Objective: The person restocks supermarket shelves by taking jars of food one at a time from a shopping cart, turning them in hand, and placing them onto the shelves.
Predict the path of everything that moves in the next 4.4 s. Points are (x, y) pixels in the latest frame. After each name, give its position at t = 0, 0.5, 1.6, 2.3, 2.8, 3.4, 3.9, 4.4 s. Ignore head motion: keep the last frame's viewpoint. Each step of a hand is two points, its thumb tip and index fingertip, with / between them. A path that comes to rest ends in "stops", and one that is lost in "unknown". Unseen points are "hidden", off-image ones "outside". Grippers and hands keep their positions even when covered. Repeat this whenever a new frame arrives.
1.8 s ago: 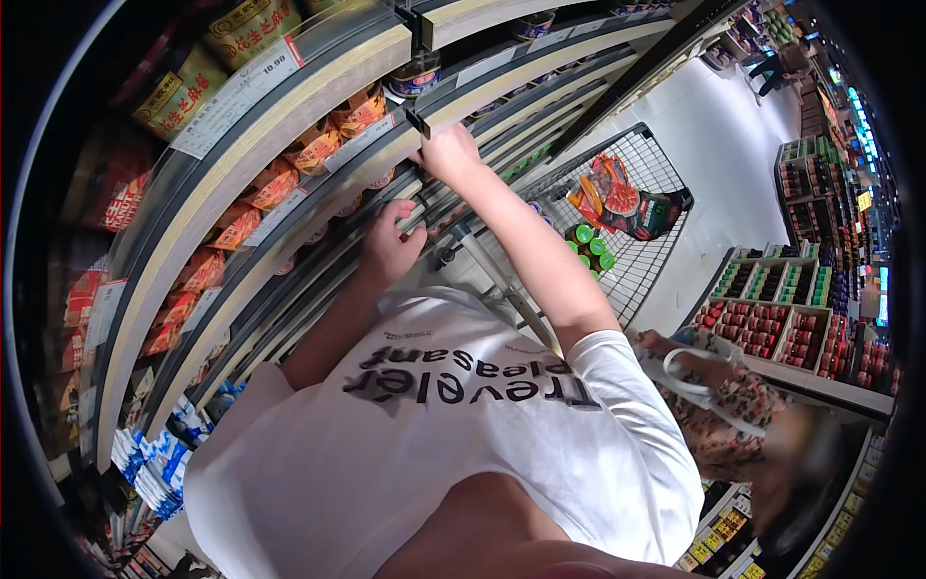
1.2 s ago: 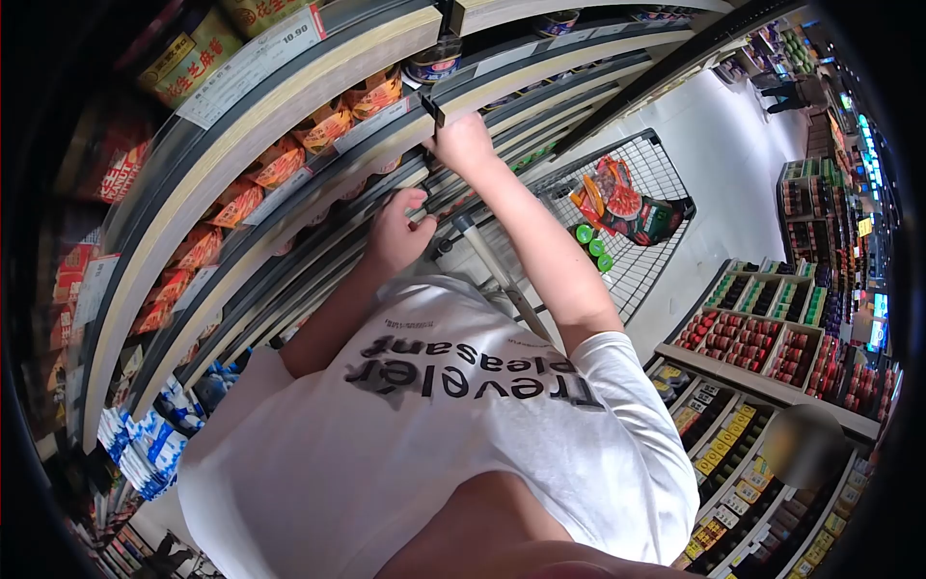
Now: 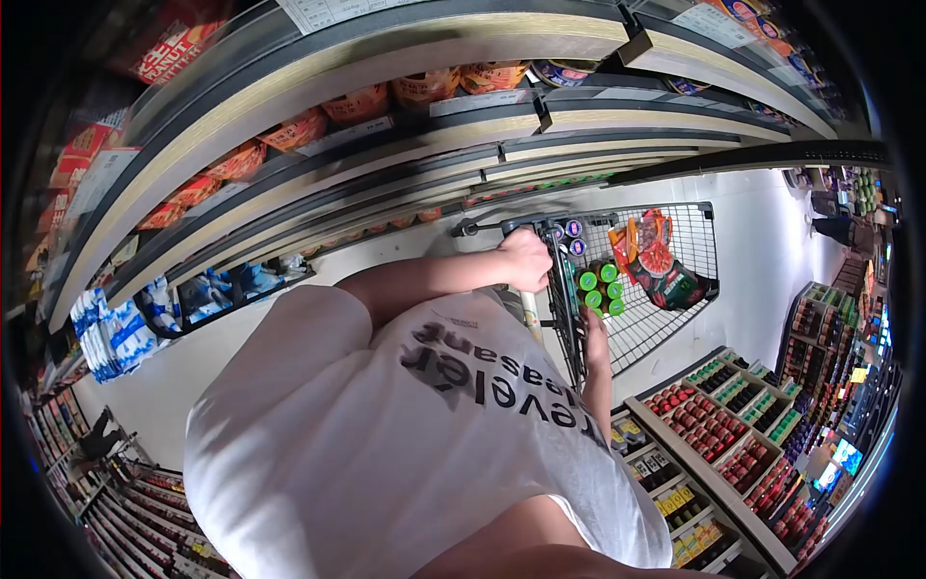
wire shopping cart: (629, 281) (628, 287) (638, 314) (642, 321) (636, 320) (626, 315) (621, 309) (620, 307)
left hand: (541, 278)/(525, 270) (534, 289)/(521, 282) (547, 324)/(538, 315) (548, 335)/(540, 326) (543, 336)/(534, 327) (531, 328)/(524, 319) (524, 321)/(517, 313) (524, 320)/(517, 313)
right hand: (590, 308)/(576, 309) (590, 358)/(582, 368) (604, 374)/(597, 379) (606, 380)/(599, 386) (603, 382)/(596, 387) (593, 381)/(586, 387) stops

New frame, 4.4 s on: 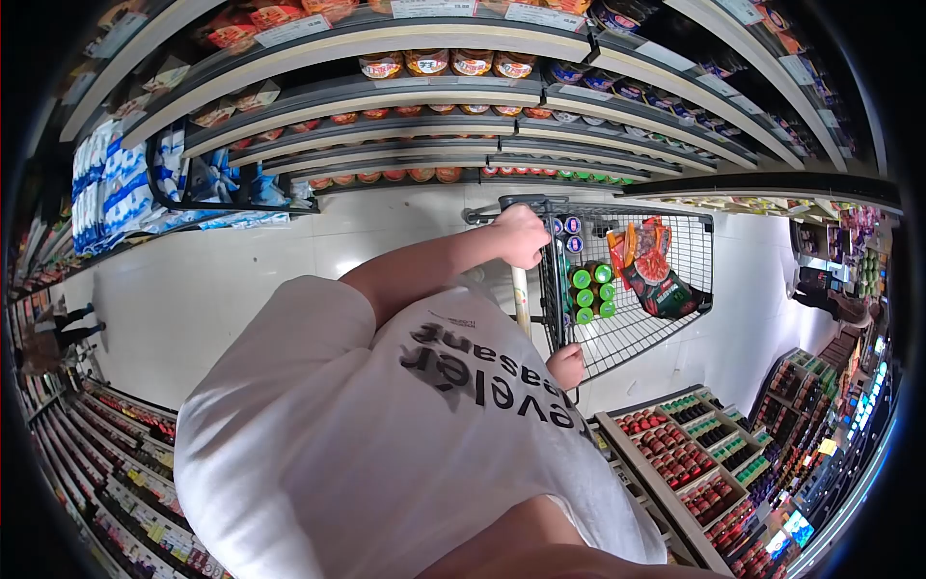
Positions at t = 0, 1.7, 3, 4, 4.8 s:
wire shopping cart: (621, 279) (620, 274) (621, 283) (647, 262) (645, 247)
left hand: (530, 253)/(523, 247) (529, 244)/(524, 237) (539, 242)/(533, 236) (530, 238)/(533, 230) (528, 237)/(530, 229)
right hand: (578, 344)/(569, 353) (575, 339)/(567, 348) (576, 341)/(566, 349) (565, 305)/(573, 307) (554, 304)/(568, 306)

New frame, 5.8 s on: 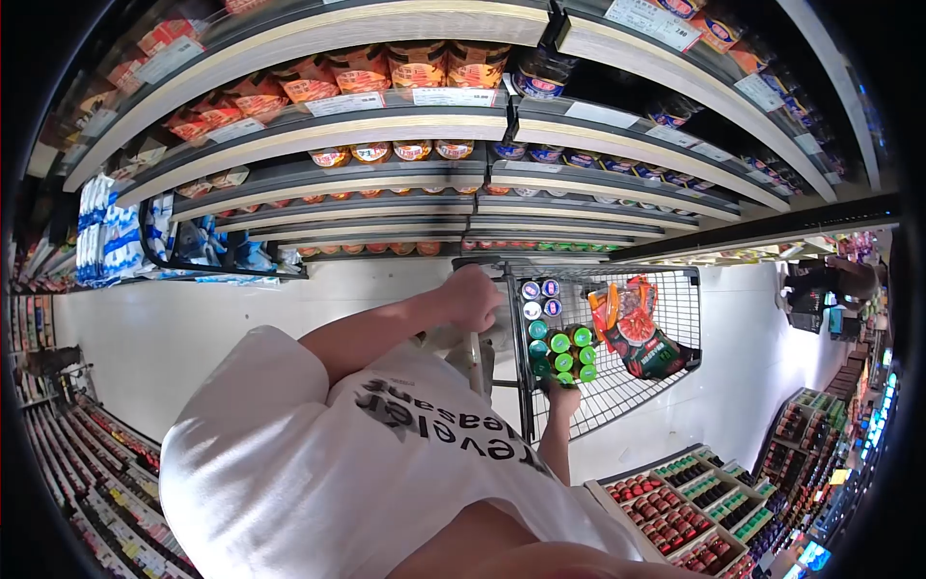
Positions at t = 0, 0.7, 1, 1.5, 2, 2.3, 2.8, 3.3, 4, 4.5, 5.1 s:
wire shopping cart: (596, 340) (596, 372) stops
dark glass jar with blue lid and label: (551, 385) (556, 310) (495, 316) (443, 324) (433, 306) (428, 301) (457, 300) (424, 286) (407, 300) (474, 298) (496, 290)
left hand: (486, 313)/(482, 306) (492, 352)/(523, 263) (445, 381)/(496, 262) (433, 407)/(441, 245) (434, 377)/(409, 232) (431, 377)/(400, 225) (439, 352)/(424, 248) (359, 223)/(446, 241) (377, 227)/(453, 279) (459, 361)/(491, 287) (488, 352)/(510, 263)
right hand: (549, 379)/(561, 383) (578, 329)/(595, 280) (531, 331)/(547, 245) (475, 335)/(463, 233) (493, 298)/(435, 237) (478, 304)/(423, 266) (485, 291)/(446, 256) (474, 337)/(455, 263) (456, 371)/(448, 301) (527, 318)/(510, 271) (502, 309)/(547, 247)

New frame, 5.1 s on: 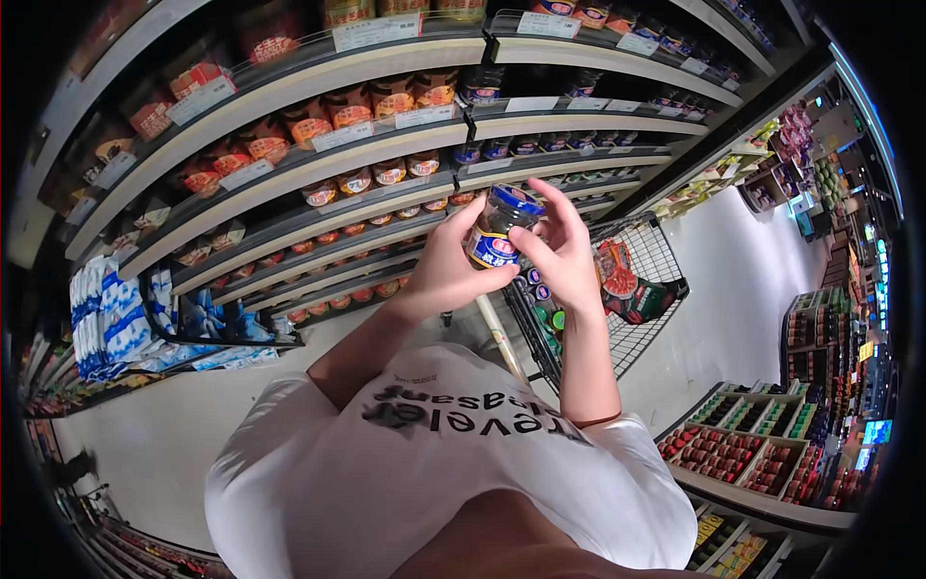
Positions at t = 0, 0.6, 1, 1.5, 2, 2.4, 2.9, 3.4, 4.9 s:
dark glass jar with blue lid and label: (502, 227) (522, 209) (564, 126) (556, 84) (551, 84) (552, 91) (593, 108) (650, 97) (608, 91)
left hand: (513, 267)/(505, 203) (518, 247)/(508, 174) (498, 140)/(492, 79) (482, 113)/(478, 77) (474, 109)/(476, 75) (474, 110)/(475, 75) (471, 110)/(477, 74) (478, 108)/(477, 78) (481, 107)/(474, 71)
right hand: (512, 233)/(526, 186) (525, 206)/(539, 175) (578, 115)/(576, 115) (567, 71)/(565, 76) (562, 72)/(563, 73) (566, 81)/(565, 74) (605, 101)/(609, 91) (661, 91)/(660, 94) (603, 88)/(607, 75)

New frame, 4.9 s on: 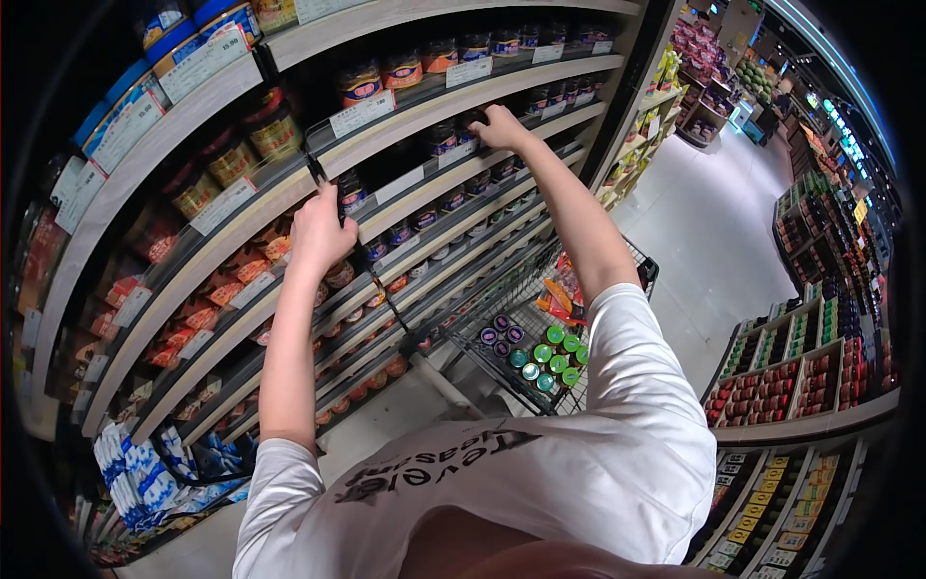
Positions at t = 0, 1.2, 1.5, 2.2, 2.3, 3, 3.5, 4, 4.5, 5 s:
wire shopping cart: (553, 321) (563, 332) (563, 327) (561, 312) (559, 309) (560, 307) (560, 312) (576, 328) stops
dark glass jar with blue lid and label: (515, 334) (515, 334) (515, 334) (516, 333) (514, 333) (527, 328) (551, 317) (543, 313) (501, 338) (452, 360)
left hand: (346, 218)/(328, 186) (516, 368)/(511, 369) (516, 368)/(509, 373) (514, 372)/(510, 373) (515, 372)/(510, 372) (515, 367)/(512, 367) (522, 353)/(514, 361) (502, 338)/(502, 293) (488, 388)/(466, 298) (461, 416)/(429, 308)
right hand: (467, 128)/(467, 111) (536, 392)/(538, 398) (533, 393)/(534, 399) (511, 338)/(524, 324) (508, 338)/(521, 325) (520, 330)/(531, 320) (560, 314)/(565, 297) (560, 316)/(567, 278) (524, 347)/(515, 286) (459, 361)/(452, 296)

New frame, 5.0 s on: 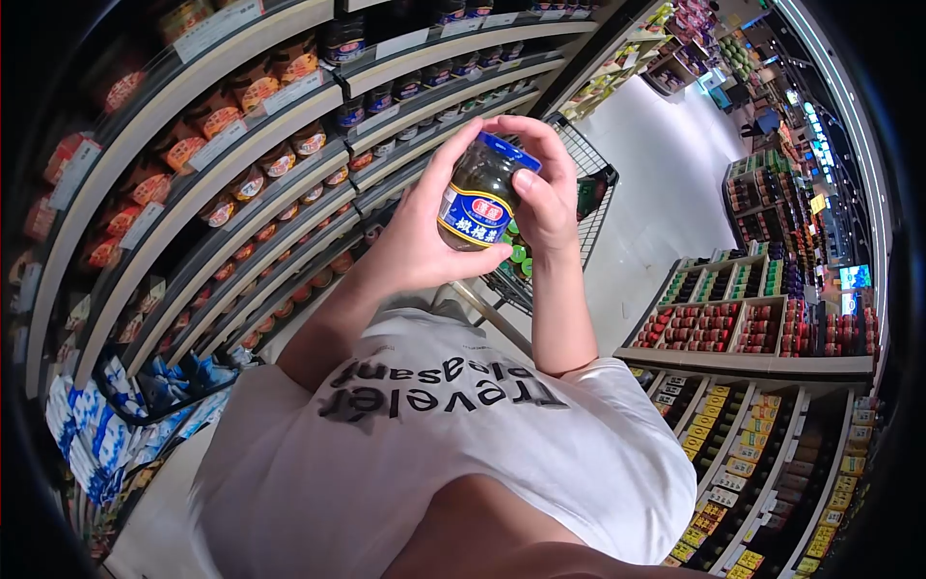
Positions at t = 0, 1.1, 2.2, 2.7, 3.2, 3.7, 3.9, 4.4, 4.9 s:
dark glass jar with blue lid and label: (485, 194) (475, 227) (503, 342) (513, 325) (535, 262) (532, 296) (515, 307) (471, 253) (447, 196)
left hand: (505, 251)/(478, 127) (493, 285)/(440, 163) (449, 283)/(531, 292) (469, 280)/(515, 244) (407, 247)/(468, 237) (454, 274)/(490, 258) (508, 315)/(527, 283) (500, 293)/(480, 205) (463, 236)/(434, 155)
right hand: (515, 181)/(498, 122) (469, 286)/(514, 154) (485, 384)/(606, 304) (509, 368)/(540, 296) (601, 270)/(522, 233) (525, 348)/(554, 228) (485, 358)/(551, 244) (476, 320)/(515, 196) (460, 219)/(477, 157)

